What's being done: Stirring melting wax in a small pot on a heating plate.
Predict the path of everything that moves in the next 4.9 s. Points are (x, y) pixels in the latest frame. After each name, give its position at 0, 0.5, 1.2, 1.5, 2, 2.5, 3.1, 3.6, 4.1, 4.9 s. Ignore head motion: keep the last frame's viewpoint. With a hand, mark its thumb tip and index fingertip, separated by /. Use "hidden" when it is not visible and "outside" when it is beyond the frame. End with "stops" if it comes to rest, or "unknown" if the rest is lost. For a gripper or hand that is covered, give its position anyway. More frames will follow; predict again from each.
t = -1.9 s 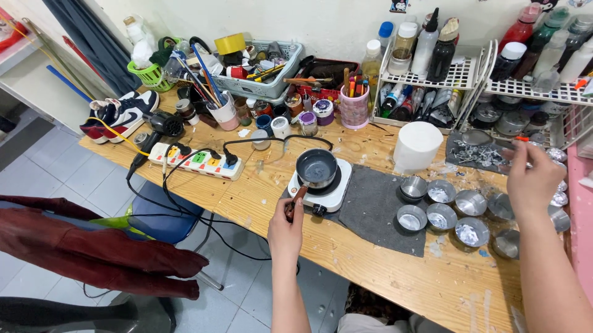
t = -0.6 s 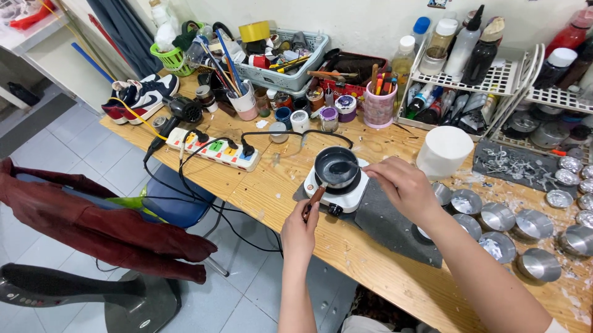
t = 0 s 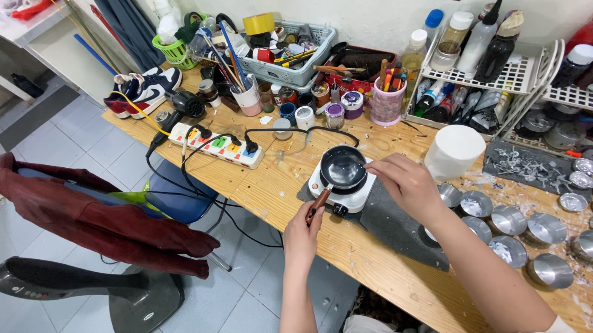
right hand: (375, 174)/(370, 164) (374, 173)/(372, 165) (380, 156)/(374, 159) (391, 149)/(382, 154) (386, 154)/(378, 153) (385, 157)/(380, 151) (367, 173)/(367, 166) (373, 166)/(368, 164) (375, 170)/(369, 167) (381, 178)/(375, 171)

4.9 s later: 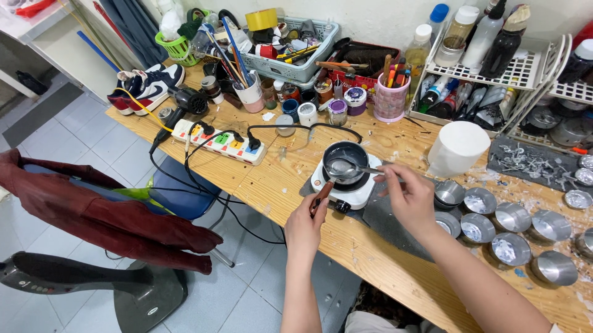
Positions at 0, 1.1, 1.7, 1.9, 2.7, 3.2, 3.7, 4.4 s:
metal spoon: (366, 170) (361, 178) (371, 164) (374, 162) (377, 162) (378, 162) (370, 164) (381, 165)
right hand: (385, 173)/(380, 166) (372, 186)/(371, 182) (406, 156)/(395, 159) (407, 154)/(396, 157) (406, 158)/(397, 157) (404, 159)/(397, 157) (385, 165)/(381, 160) (413, 161)/(407, 158)

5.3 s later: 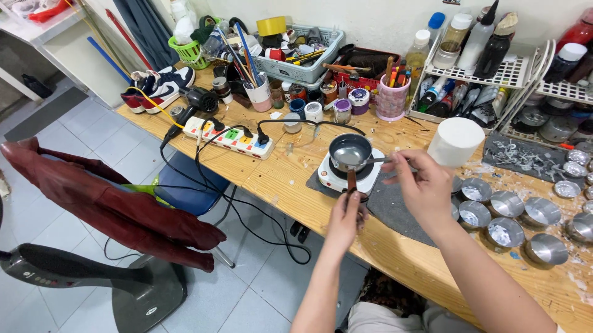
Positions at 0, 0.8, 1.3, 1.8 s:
metal spoon: (374, 160) (362, 180) (376, 186) (520, 142)
left hand: (356, 194)/(365, 199) (392, 196)/(393, 194) (388, 195)/(386, 199) (356, 195)/(361, 200)
right hand: (395, 157)/(391, 155) (370, 190)/(370, 185) (396, 196)/(397, 192) (568, 154)/(560, 155)

